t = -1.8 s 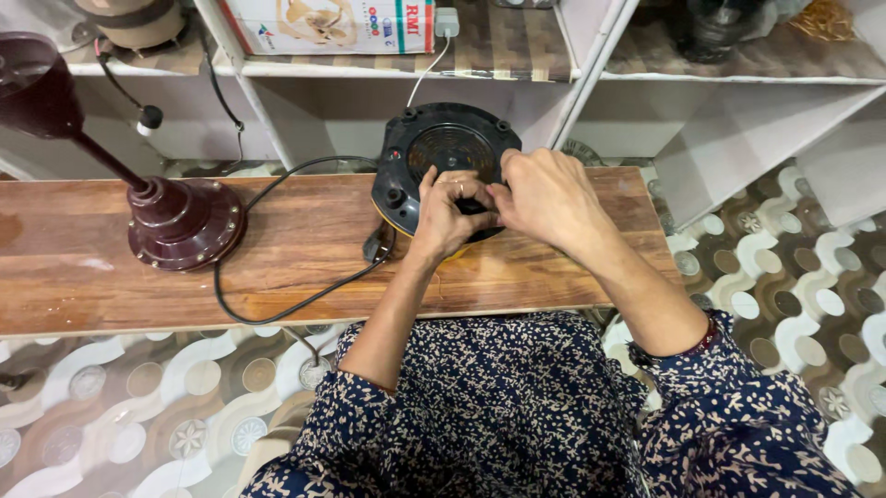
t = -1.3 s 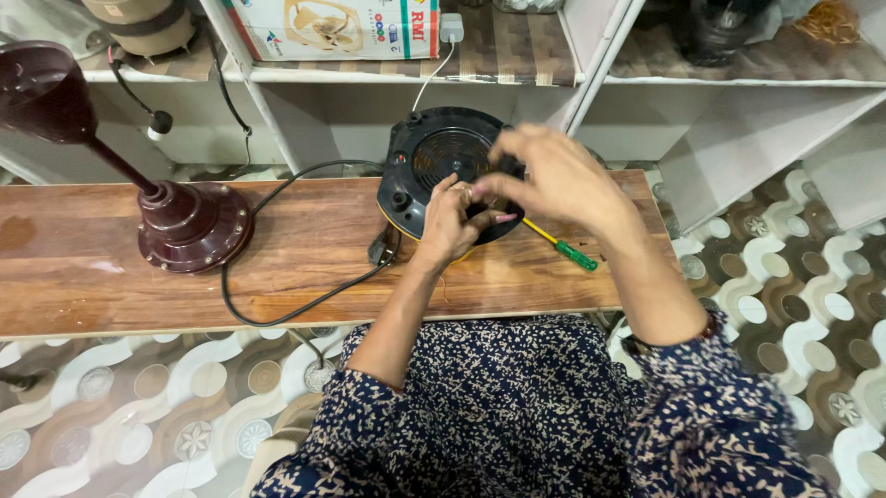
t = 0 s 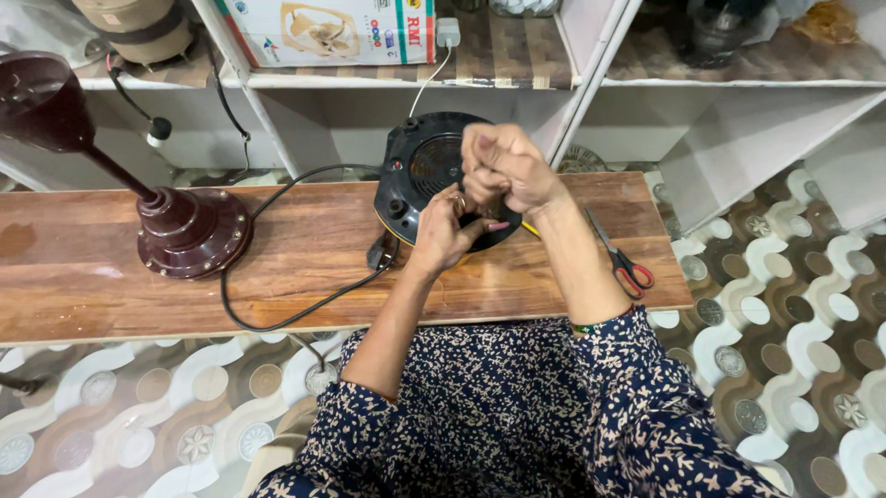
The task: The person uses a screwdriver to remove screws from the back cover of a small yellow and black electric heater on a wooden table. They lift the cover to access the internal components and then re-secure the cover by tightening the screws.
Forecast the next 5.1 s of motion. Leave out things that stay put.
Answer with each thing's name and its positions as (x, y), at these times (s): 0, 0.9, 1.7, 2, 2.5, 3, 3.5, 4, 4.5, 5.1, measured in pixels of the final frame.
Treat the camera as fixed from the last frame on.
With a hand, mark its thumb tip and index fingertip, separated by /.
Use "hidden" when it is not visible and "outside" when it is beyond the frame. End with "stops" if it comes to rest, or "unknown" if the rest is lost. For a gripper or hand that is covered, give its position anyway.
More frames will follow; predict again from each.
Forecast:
right hand: (483, 135)/(479, 168) (481, 133)/(475, 172) (478, 144)/(465, 169) (483, 133)/(474, 167) (519, 135)/(494, 153) (464, 141)/(457, 172) (534, 121)/(507, 141) (474, 126)/(466, 159) (512, 133)/(493, 151) (467, 144)/(462, 176)

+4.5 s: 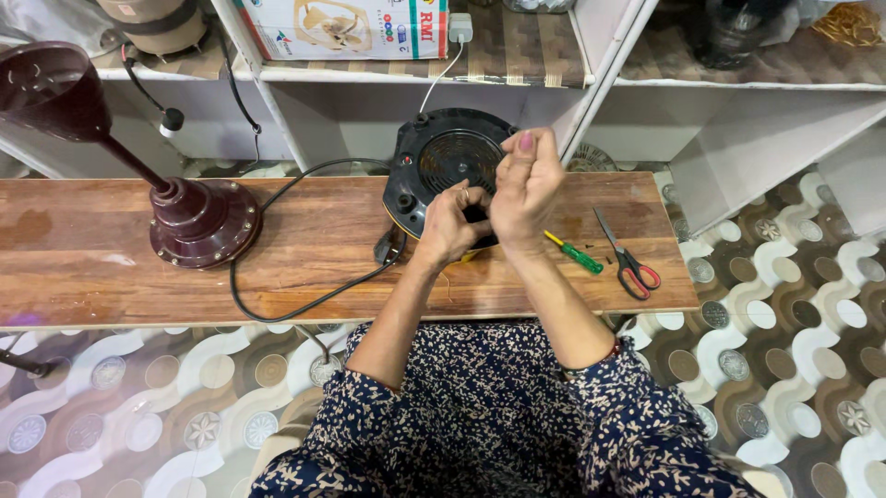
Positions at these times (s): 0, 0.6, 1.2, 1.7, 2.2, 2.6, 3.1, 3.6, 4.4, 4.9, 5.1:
right hand: (526, 133)/(506, 151) (481, 143)/(475, 175) (534, 130)/(509, 148) (478, 148)/(472, 175) (531, 132)/(509, 145) (481, 147)/(477, 180) (530, 135)/(507, 151) (490, 138)/(478, 166) (495, 132)/(479, 156) (519, 124)/(501, 149) (517, 142)/(498, 160)

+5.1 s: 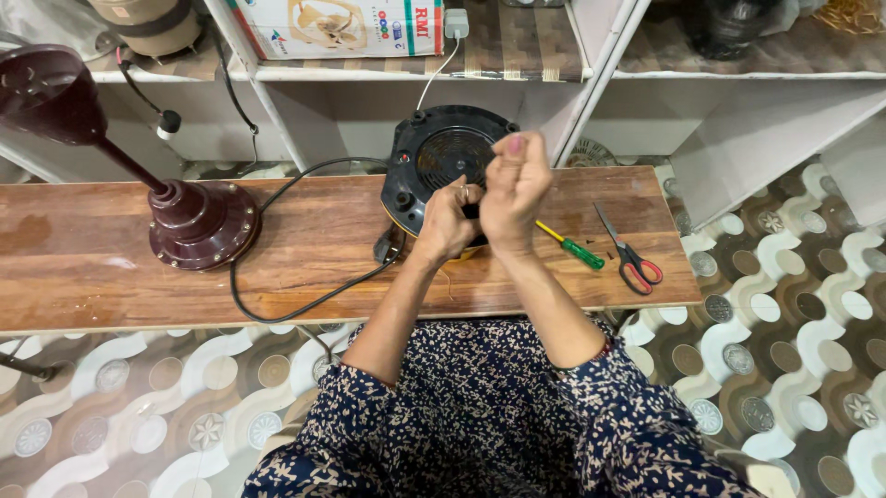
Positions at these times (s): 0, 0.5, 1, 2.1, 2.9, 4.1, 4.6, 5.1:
black-handled screwdriver: (498, 191) (505, 190) (498, 194) (504, 189) (522, 181) (498, 186) (505, 181) (496, 178)
left hand: (488, 217)/(486, 207) (501, 223)/(492, 205) (493, 218)/(486, 208) (500, 220)/(483, 209) (482, 179)/(474, 141) (489, 187)/(488, 147) (490, 182)/(485, 147) (484, 188)/(489, 147)
right hand: (516, 137)/(496, 155) (483, 146)/(480, 168) (528, 132)/(509, 144) (512, 124)/(494, 141) (502, 188)/(515, 182) (491, 200)/(491, 179) (497, 177)/(513, 166) (475, 188)/(498, 171)

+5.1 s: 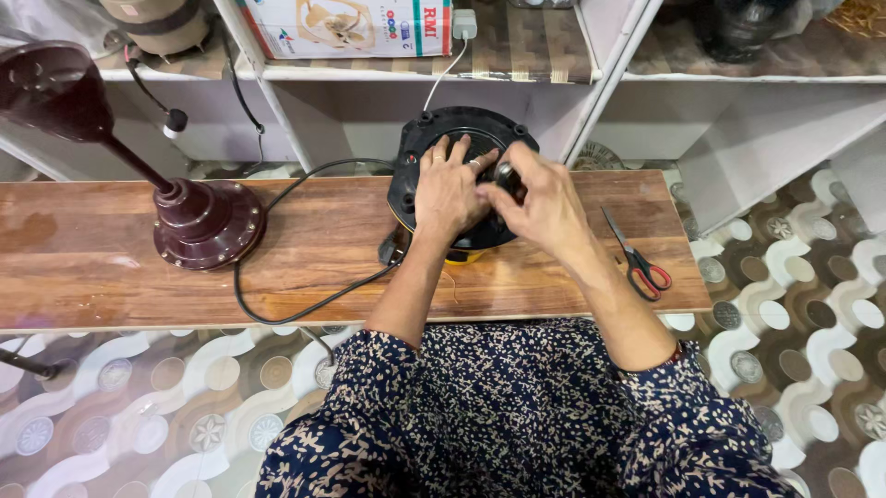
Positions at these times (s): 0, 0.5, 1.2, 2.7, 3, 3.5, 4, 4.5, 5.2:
black-handled screwdriver: (505, 178) (512, 188) (510, 191) (531, 181) (580, 178) (533, 213) (530, 221) (526, 206) (529, 204)
left hand: (491, 189)/(497, 148) (504, 183)/(494, 149) (499, 184)/(494, 147) (503, 183)/(493, 150) (483, 168)/(468, 146) (515, 179)/(462, 135) (504, 179)/(469, 143) (489, 166)/(465, 144) (486, 166)/(466, 147)
right hand: (483, 188)/(507, 171) (505, 208)/(513, 180) (500, 193)/(500, 166) (504, 165)/(540, 172) (583, 143)/(597, 160) (506, 222)/(509, 193) (506, 222)/(507, 197) (506, 210)/(514, 194) (509, 214)/(516, 197)

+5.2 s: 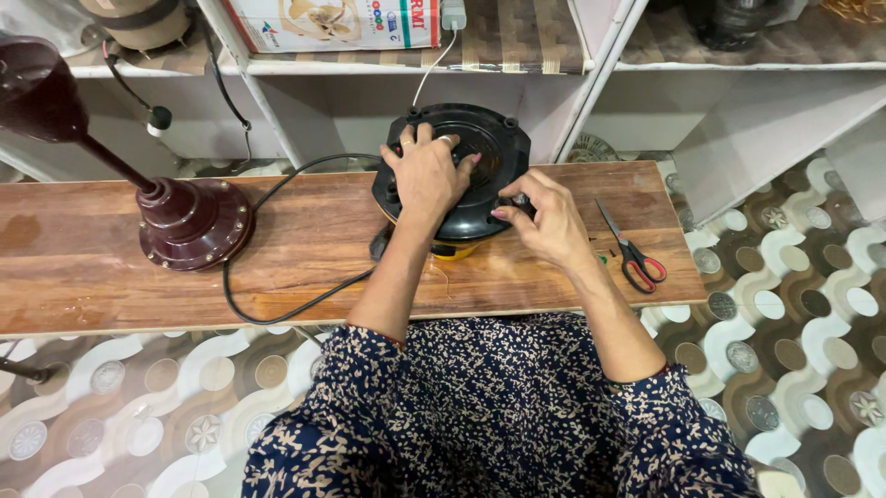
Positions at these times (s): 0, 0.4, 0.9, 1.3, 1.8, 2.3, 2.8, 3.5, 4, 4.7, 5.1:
black-handled screwdriver: (519, 201) (519, 209) (518, 210) (522, 217) (525, 180) (523, 183) (517, 182) (505, 196) (495, 185) (504, 184) (499, 190)
left hand: (475, 161)/(455, 142) (476, 162)/(456, 141) (471, 159)/(448, 137) (516, 187)/(487, 117) (514, 183)/(500, 135) (509, 183)/(497, 135) (504, 187)/(498, 134) (510, 185)/(499, 136) (492, 183)/(497, 132) (489, 178)/(499, 134) (496, 184)/(498, 135)
right hand: (498, 211)/(506, 193) (499, 215)/(508, 197) (498, 217)/(505, 198) (496, 225)/(503, 202) (530, 169)/(522, 160) (526, 176)/(518, 168) (500, 188)/(501, 183) (530, 199)/(511, 193) (482, 186)/(503, 171) (481, 178)/(513, 172) (479, 197)/(476, 171)

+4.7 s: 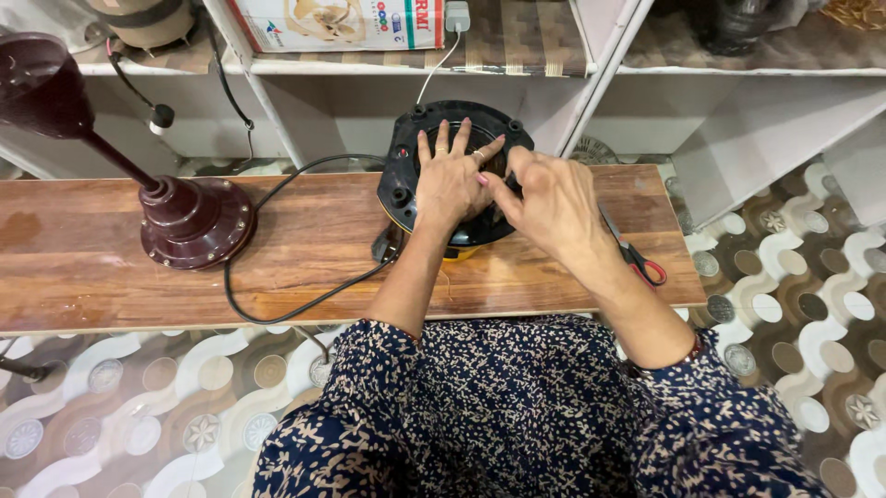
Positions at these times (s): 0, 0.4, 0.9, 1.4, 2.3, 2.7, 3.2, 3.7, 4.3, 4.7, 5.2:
left hand: (493, 180)/(503, 136) (500, 186)/(503, 137) (507, 181)/(501, 135) (512, 184)/(502, 136) (508, 186)/(501, 136) (493, 180)/(503, 133) (504, 182)/(502, 137) (499, 188)/(501, 136) (513, 186)/(501, 136) (499, 183)/(503, 135) (495, 188)/(499, 142)
right hand: (487, 179)/(519, 173) (486, 198)/(483, 173) (490, 191)/(509, 173) (491, 191)/(524, 188) (501, 205)/(504, 178) (486, 177)/(514, 173) (492, 191)/(492, 167) (479, 190)/(482, 172) (515, 190)/(514, 175) (496, 182)/(526, 179) (497, 180)/(507, 158)

